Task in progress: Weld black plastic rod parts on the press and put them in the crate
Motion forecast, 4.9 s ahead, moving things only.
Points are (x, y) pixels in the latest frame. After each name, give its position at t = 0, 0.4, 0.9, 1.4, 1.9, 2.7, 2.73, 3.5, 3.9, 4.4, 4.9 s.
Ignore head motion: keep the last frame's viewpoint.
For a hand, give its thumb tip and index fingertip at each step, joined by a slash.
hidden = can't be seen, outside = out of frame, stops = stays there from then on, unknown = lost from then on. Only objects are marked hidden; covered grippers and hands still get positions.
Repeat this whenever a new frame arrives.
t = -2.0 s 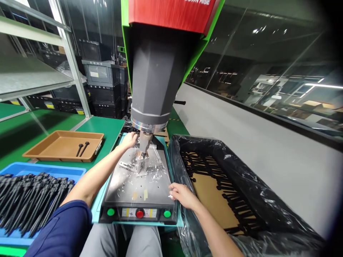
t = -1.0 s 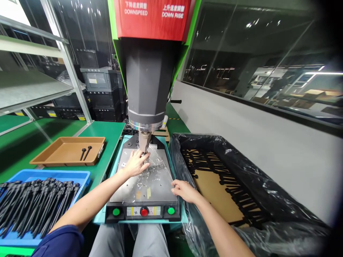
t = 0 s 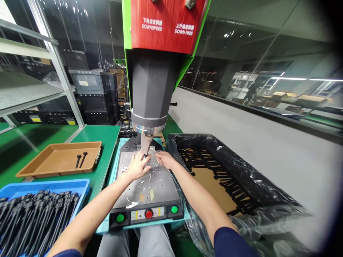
clear plastic film sheet: (147, 178) (147, 180) (146, 179) (147, 182) (147, 183) (143, 181) (143, 181) (143, 181) (143, 181) (143, 181) (142, 186)
left hand: (150, 166)/(152, 156) (150, 166)/(152, 156) (150, 166)/(151, 155) (150, 166)/(151, 156) (149, 167)/(151, 155) (117, 216)/(117, 219) (116, 219)/(116, 223) (121, 216)/(118, 228) (121, 217)/(117, 230) (127, 220)/(129, 220) (133, 225)/(129, 214)
right hand: (154, 153)/(156, 157) (152, 145)/(154, 150) (148, 147)/(149, 147) (161, 150)/(162, 152) (174, 185)/(174, 189) (173, 222)/(174, 229) (173, 221)/(174, 228) (173, 211)/(175, 216) (173, 212)/(173, 216) (174, 216)/(174, 216) (165, 224)/(164, 227)

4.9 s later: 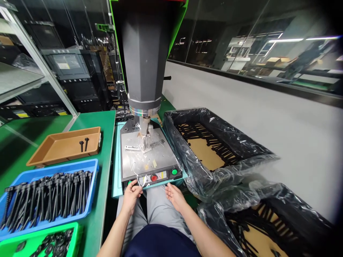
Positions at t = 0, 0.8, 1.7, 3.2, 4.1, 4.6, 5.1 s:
clear plastic film sheet: (146, 158) (148, 163) (149, 181) stops
black plastic rod: (145, 143) (145, 143) (145, 143) (144, 142) (139, 169) (61, 191) (12, 211)
left hand: (143, 186)/(138, 181) (132, 169)/(132, 168) (125, 200)/(124, 199) (135, 206)/(133, 202) (138, 181)/(140, 179) (63, 195)/(65, 190) (9, 215)/(12, 212)
right hand: (169, 183)/(168, 185) (174, 202)/(176, 202) (187, 194)/(188, 194) (147, 139)/(146, 135) (136, 172)/(137, 162) (135, 182)/(136, 171) (152, 182)/(152, 177)

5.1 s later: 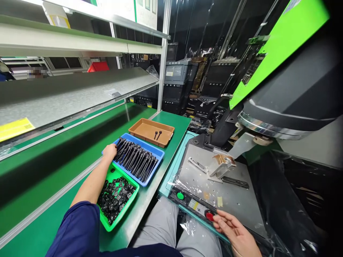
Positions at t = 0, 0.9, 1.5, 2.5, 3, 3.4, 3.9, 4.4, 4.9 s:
black plastic rod: hidden hidden hidden hidden outside outside (201, 221) (207, 225) (219, 230)
small black plastic cap: hidden hidden hidden hidden hidden hidden (205, 198) (217, 208) (224, 205)
right hand: (219, 218)/(216, 212) (296, 249)/(293, 245) unknown

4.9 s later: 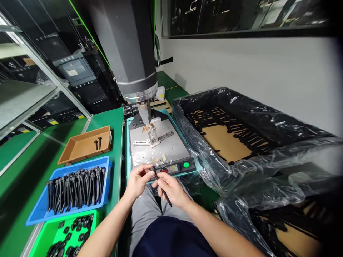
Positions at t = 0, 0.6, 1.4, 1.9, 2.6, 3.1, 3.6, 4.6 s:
clear plastic film sheet: (163, 167) (163, 167) (163, 167) (163, 167) (163, 167) (160, 173) (156, 169) (153, 147)
black plastic rod: (162, 186) (160, 168) (152, 136) stops
small black plastic cap: (153, 168) (152, 156) (148, 128) stops
left hand: (155, 173)/(155, 167) (151, 169)/(151, 160) (138, 185)/(142, 179) (132, 187)/(135, 183) (133, 186)/(136, 183) (137, 174)/(137, 173) (136, 158)/(132, 158) (132, 121)/(130, 126)
right hand: (158, 179)/(155, 176) (154, 155)/(152, 152) (147, 129)/(149, 126) (147, 128)/(146, 125) (149, 128)/(148, 126) (167, 147)/(164, 142) unknown

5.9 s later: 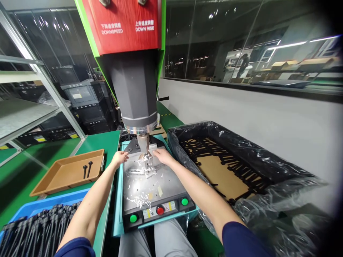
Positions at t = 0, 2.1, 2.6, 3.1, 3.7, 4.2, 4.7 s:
left hand: (129, 152)/(128, 156) (148, 162)/(144, 153) (146, 162)/(144, 153) (146, 162)/(144, 154) (146, 163)/(143, 152) (132, 185)/(131, 180) (134, 221)/(134, 228)
right hand: (153, 151)/(154, 157) (148, 158)/(147, 151) (148, 157)/(147, 150) (146, 159)/(145, 150) (148, 161)/(147, 149) (174, 180)/(172, 173) (190, 212)/(191, 220)

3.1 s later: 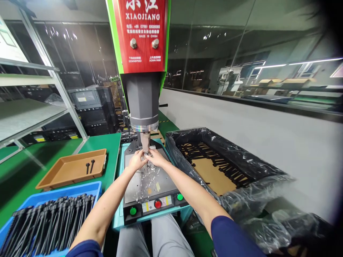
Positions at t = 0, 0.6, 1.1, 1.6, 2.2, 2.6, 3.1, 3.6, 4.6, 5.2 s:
clear plastic film sheet: (148, 180) (149, 181) (150, 176) (150, 176) (150, 176) (150, 176) (150, 176) (147, 179) (152, 209) (154, 204)
left hand: (147, 159)/(145, 152) (147, 160)/(144, 151) (135, 176)/(134, 173) (135, 212)/(134, 220) (134, 210)/(134, 222) (134, 211)/(134, 221) (129, 208)/(129, 221) (122, 186)/(120, 188) (121, 227)/(108, 223) (126, 244)/(117, 236)
right hand: (147, 156)/(146, 149) (148, 158)/(148, 148) (171, 172)/(170, 168) (185, 206)/(186, 214) (180, 198)/(181, 206) (180, 198)/(181, 205) (180, 198)/(180, 205) (175, 211)/(176, 213) (192, 220)/(197, 220) (198, 218)/(203, 216)

